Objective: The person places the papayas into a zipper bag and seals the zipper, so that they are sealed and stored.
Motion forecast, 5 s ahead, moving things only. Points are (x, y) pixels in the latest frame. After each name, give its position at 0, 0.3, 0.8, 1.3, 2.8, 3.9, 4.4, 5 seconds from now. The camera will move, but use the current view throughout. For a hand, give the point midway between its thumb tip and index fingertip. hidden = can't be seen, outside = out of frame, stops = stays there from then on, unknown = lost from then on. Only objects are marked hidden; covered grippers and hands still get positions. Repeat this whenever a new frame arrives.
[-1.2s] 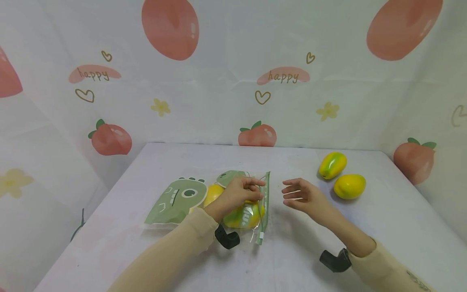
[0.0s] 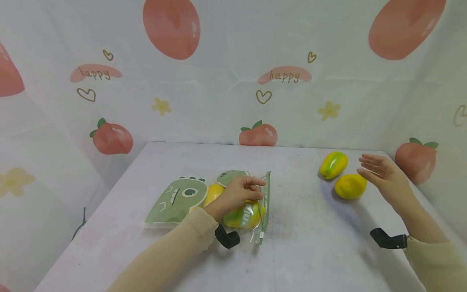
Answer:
yellow-green papaya: (350, 187) (350, 187) (350, 187) (350, 187) (344, 201) (319, 198) (305, 196) (291, 201)
right hand: (360, 163) (364, 167) (361, 168) (356, 174) (345, 201) (319, 198) (303, 195) (290, 199)

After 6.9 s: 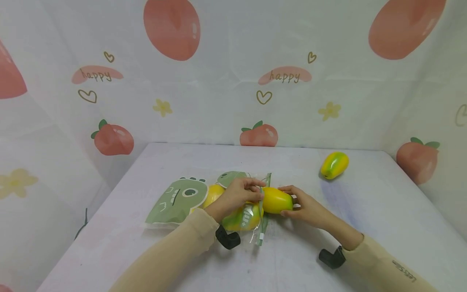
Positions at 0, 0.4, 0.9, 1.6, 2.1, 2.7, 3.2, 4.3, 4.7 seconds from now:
yellow-green papaya: (273, 200) (268, 201) (262, 201) (256, 205) (251, 208) stops
right hand: (278, 202) (275, 202) (271, 202) (267, 206) (263, 210) (263, 212) (272, 203) (296, 174) (312, 162)

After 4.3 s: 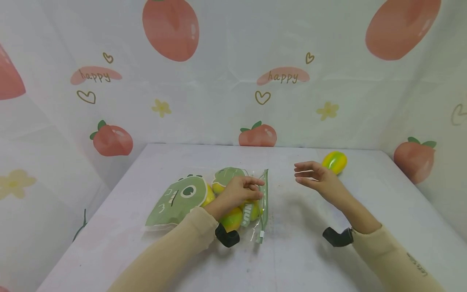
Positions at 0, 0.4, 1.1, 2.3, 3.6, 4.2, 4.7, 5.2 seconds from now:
yellow papaya with green stripe: (334, 163) (334, 163) (332, 165) (335, 164) (305, 159) (293, 176) (288, 189) (283, 200)
right hand: (295, 174) (310, 162) (334, 161) (343, 164) (308, 157) (295, 177) (289, 190) (284, 200)

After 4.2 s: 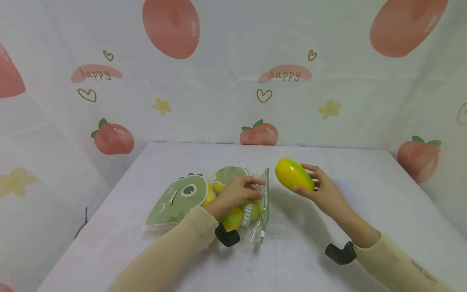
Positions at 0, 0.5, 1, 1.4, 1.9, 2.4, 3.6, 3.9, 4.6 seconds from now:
yellow papaya with green stripe: (294, 176) (289, 190) (284, 200) (282, 202) (280, 202) (279, 203) (268, 201) (265, 203) (260, 202)
right hand: (297, 176) (291, 190) (285, 200) (283, 203) (282, 203) (283, 203) (273, 202) (271, 203) (268, 202)

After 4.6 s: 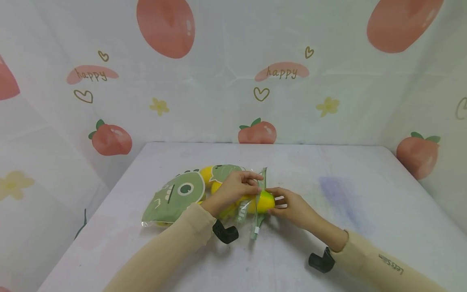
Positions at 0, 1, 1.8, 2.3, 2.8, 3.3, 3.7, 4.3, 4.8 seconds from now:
yellow papaya with green stripe: (258, 202) (252, 201) (246, 201) stops
left hand: (260, 186) (259, 185) (260, 186) (260, 185) (261, 185) (260, 186) (260, 186) (259, 186) (248, 190)
right hand: (265, 202) (261, 206) (260, 207) (263, 204) (266, 201) (271, 209) (264, 233) (259, 237) (259, 237)

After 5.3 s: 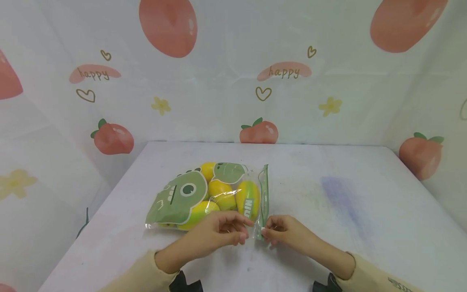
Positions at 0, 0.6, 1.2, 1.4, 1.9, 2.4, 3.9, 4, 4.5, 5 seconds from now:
left hand: (248, 234) (253, 258) (256, 239) (256, 238) (256, 237) (254, 240) (256, 251) (257, 257) (223, 203) (190, 163)
right hand: (261, 236) (261, 235) (261, 235) (261, 235) (261, 231) (263, 207) (265, 164) (265, 164) (266, 169) (263, 184)

